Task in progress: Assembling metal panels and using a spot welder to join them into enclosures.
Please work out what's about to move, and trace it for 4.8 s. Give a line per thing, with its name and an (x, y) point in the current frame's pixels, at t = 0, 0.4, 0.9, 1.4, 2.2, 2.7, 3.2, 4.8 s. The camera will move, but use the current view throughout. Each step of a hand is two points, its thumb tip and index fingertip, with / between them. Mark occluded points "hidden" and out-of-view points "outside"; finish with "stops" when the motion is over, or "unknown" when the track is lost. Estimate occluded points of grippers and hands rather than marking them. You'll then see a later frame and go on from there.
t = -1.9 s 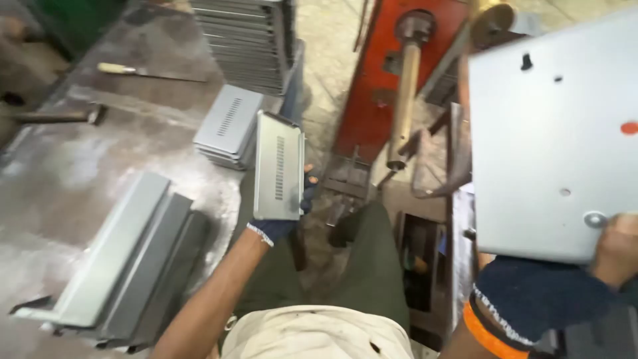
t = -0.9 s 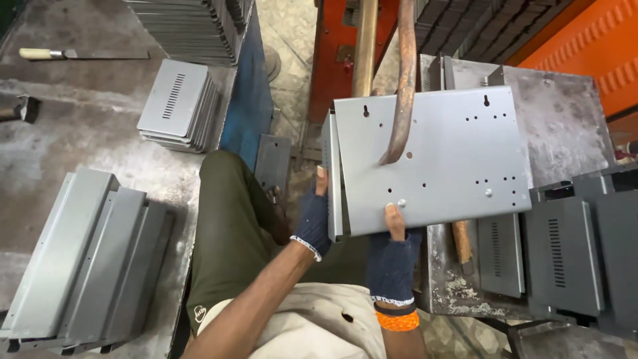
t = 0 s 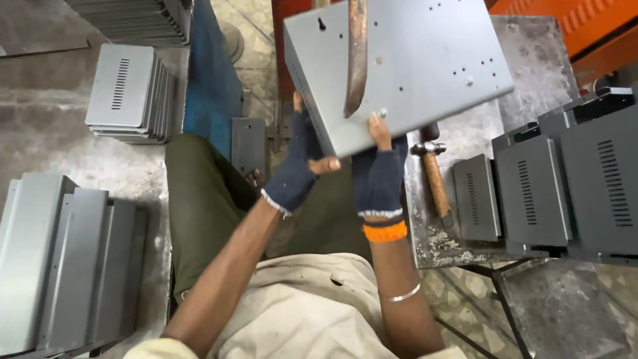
grey sheet-metal enclosure body with holes: (399, 68) (396, 54) (396, 53) (398, 75) (406, 65) (409, 60) (405, 53) (324, 48)
small grey vented end panel: (305, 95) (306, 78) (306, 80) (329, 131) (367, 145) (372, 150) (393, 141) (303, 140)
left hand: (342, 165)/(293, 90) (345, 139)/(294, 74) (347, 150)/(296, 70) (293, 96)/(279, 60) (315, 101)/(331, 85) (315, 102)/(331, 102) (364, 127)/(340, 79) (259, 111)/(245, 77)
right hand: (374, 128)/(371, 115) (379, 103)/(384, 95) (375, 105)/(374, 92) (405, 123)/(404, 115) (443, 109)/(432, 105) (443, 118)/(441, 101) (457, 86)/(446, 84) (371, 101)/(360, 98)

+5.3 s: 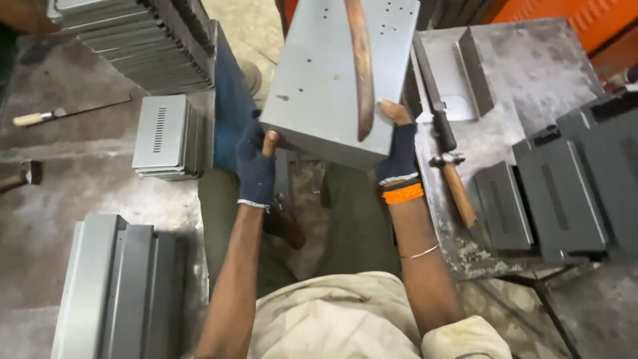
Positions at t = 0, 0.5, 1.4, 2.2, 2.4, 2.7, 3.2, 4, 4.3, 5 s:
grey sheet-metal enclosure body with holes: (339, 78) (370, 149) (427, 122) (424, 126) (426, 107) (418, 101) (423, 115) (386, 222) (426, 143) (423, 116)
small grey vented end panel: (324, 150) (322, 140) (337, 140) (338, 147) (336, 129) (333, 121) (333, 139) (310, 228) (333, 155) (339, 145)
left hand: (274, 136)/(269, 123) (343, 126)/(310, 116) (350, 152)/(335, 107) (345, 157)/(333, 114) (347, 136)/(333, 93) (347, 127)/(332, 89) (290, 109)/(333, 97) (246, 177)/(283, 168) (323, 128)/(325, 111) (315, 116)/(334, 109)
right hand: (382, 115)/(376, 108) (394, 134)/(414, 115) (388, 98)/(395, 104) (387, 115)/(396, 120) (387, 86)/(398, 97) (381, 82)/(395, 97) (380, 92)/(397, 110) (389, 190)/(382, 205) (386, 114)/(397, 125) (378, 98)/(392, 104)

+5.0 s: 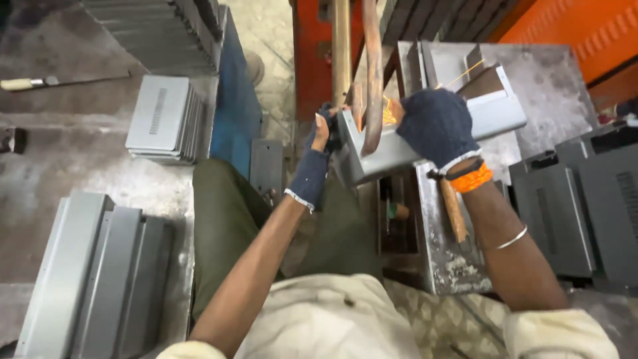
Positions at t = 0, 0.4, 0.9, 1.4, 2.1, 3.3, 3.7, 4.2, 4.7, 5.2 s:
grey sheet-metal enclosure body with holes: (435, 128) (404, 198) (389, 221) (385, 228) (376, 224) (295, 97) (298, 98) (299, 100) (305, 90) (311, 87)
small grey vented end panel: (346, 148) (344, 187) (397, 182) (412, 181) (422, 181) (392, 126) (393, 126) (392, 132) (396, 128) (397, 126)
ball-peen hammer with wooden handle: (452, 207) (449, 224) (445, 246) (442, 269) (428, 267) (471, 208) stops
left hand: (324, 116)/(343, 110) (272, 158)/(294, 148) (317, 180)/(325, 183) (340, 179)/(343, 190) (354, 185)/(347, 213) (334, 77)/(320, 82) (336, 77)/(326, 79) (338, 82)/(331, 79) (341, 77)/(337, 69) (347, 73)/(341, 67)
right hand: (394, 105)/(407, 112) (430, 168)/(420, 185) (463, 192)/(455, 196) (427, 264)/(436, 264) (411, 253)/(429, 245) (372, 154)/(394, 108) (373, 152)/(397, 105) (374, 156)/(394, 116) (414, 120)/(406, 97) (436, 112)/(403, 106)

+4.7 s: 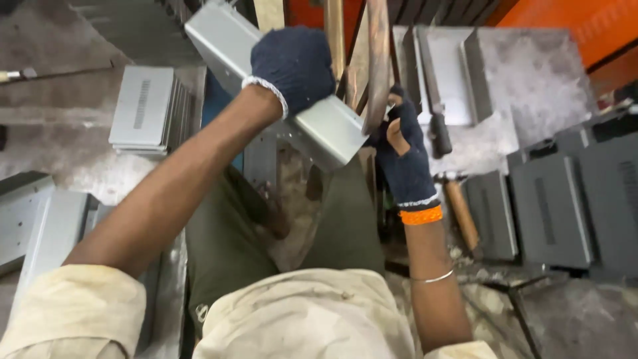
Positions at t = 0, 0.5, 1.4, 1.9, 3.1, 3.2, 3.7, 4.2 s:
grey sheet-metal enclosure body with holes: (281, 88) (287, 84) (286, 101) (457, 301) hidden hidden hidden hidden
small grey vented end panel: (377, 125) (378, 123) (375, 147) (631, 340) hidden hidden hidden hidden
grey sheet-metal enclosure body with holes: (52, 231) (52, 231) (52, 231) (52, 231) (52, 231) (52, 231) (37, 253) (12, 124)
left hand: (319, 73)/(315, 64) (325, 68)/(320, 62) (323, 96)/(311, 99) (510, 353)/(476, 333) (338, 195)/(348, 185) (262, 181)/(265, 173) (88, 253)/(22, 262) (95, 168)/(71, 114)
right hand: (393, 118)/(386, 93) (414, 109)/(382, 102) (399, 139)/(390, 113) (637, 189)/(597, 230) (443, 197)/(447, 195) (351, 211)/(355, 210) (221, 202)/(220, 197) (154, 176)/(126, 121)

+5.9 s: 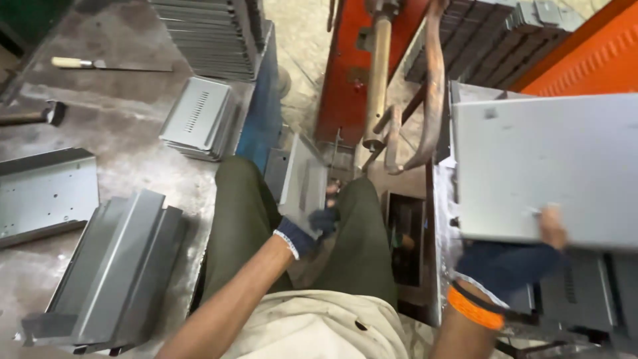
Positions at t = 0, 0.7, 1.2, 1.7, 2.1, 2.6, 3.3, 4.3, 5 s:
grey sheet-metal enclosure body with holes: (548, 170) (476, 192) (474, 189) (487, 154) (497, 141) (483, 139) (482, 131) (480, 154) (484, 142)
small grey vented end panel: (304, 182) (354, 188) (360, 176) (376, 155) (378, 140) (377, 138) (375, 139) (403, 211) (422, 208)
left hand: (303, 171)/(331, 176) (349, 179)/(357, 198) (361, 167)/(369, 184) (398, 226)/(365, 144) (399, 209)/(366, 132) (394, 202)/(363, 126) (386, 201)/(357, 127) (368, 159)/(383, 137) (382, 165)/(397, 157)
right hand: (558, 206)/(550, 190) (420, 227)/(416, 207) (428, 227)/(422, 213) (438, 199)/(433, 183) (444, 174)/(444, 160) (441, 169)/(441, 160) (434, 176)/(430, 166) (482, 185)/(472, 181) (484, 175)/(479, 163)

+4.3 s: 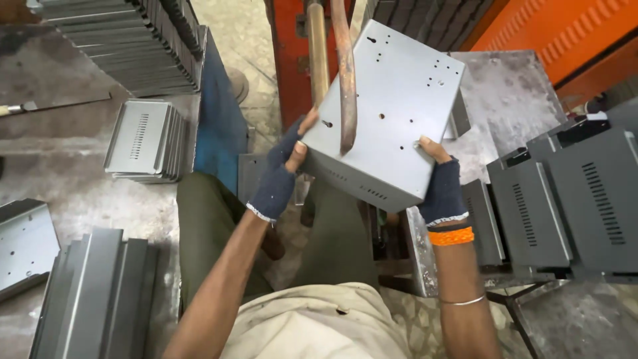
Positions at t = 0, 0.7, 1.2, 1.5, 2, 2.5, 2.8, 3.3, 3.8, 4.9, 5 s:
grey sheet-metal enclosure body with holes: (384, 112) (390, 99) (385, 100) (395, 87) (394, 93) (382, 89) (363, 90) (332, 86) (312, 110) (397, 142) (408, 132)
small grey vented end panel: (354, 183) (373, 177) (371, 183) (389, 171) (397, 175) (378, 173) (356, 172) (318, 167) (294, 182) (323, 153) (330, 148)
left hand: (305, 142)/(317, 117) (319, 145)/(334, 134) (318, 148)/(330, 139) (338, 150)/(340, 129) (356, 163)/(341, 127) (333, 164)/(297, 117) (312, 162)/(283, 120) (275, 152)/(262, 124) (258, 152)/(258, 155) (345, 148)/(330, 101) (345, 150)/(330, 104)
right hand: (425, 142)/(417, 140) (429, 132)/(423, 122) (427, 134)/(418, 130) (443, 113)/(433, 108) (447, 113)/(434, 113) (437, 117)/(427, 112) (410, 119)/(402, 117) (380, 111)/(371, 115) (377, 131)/(372, 118) (371, 112)/(382, 126) (375, 111)/(387, 125)

